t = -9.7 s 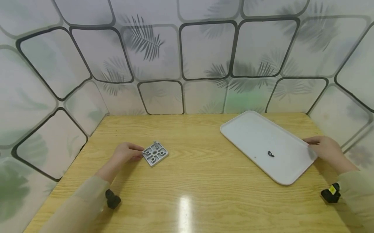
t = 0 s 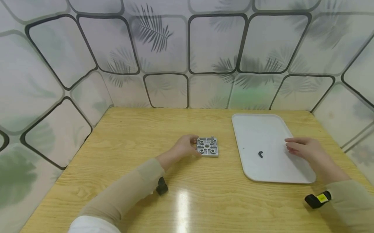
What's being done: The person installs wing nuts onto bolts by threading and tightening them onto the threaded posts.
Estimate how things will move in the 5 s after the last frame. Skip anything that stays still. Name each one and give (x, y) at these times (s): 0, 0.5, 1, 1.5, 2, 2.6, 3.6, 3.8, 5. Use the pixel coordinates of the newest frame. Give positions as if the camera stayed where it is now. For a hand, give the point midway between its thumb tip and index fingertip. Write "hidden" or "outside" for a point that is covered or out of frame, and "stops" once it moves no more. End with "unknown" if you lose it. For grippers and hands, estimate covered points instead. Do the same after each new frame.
black wing nut: (261, 154) (261, 154) (261, 154) (261, 154) (259, 154) (259, 152) (252, 144) (248, 143) (221, 137)
right hand: (287, 142) (268, 145) (262, 149) (261, 152) (260, 153) (259, 151) (251, 143) (247, 141) (221, 136)

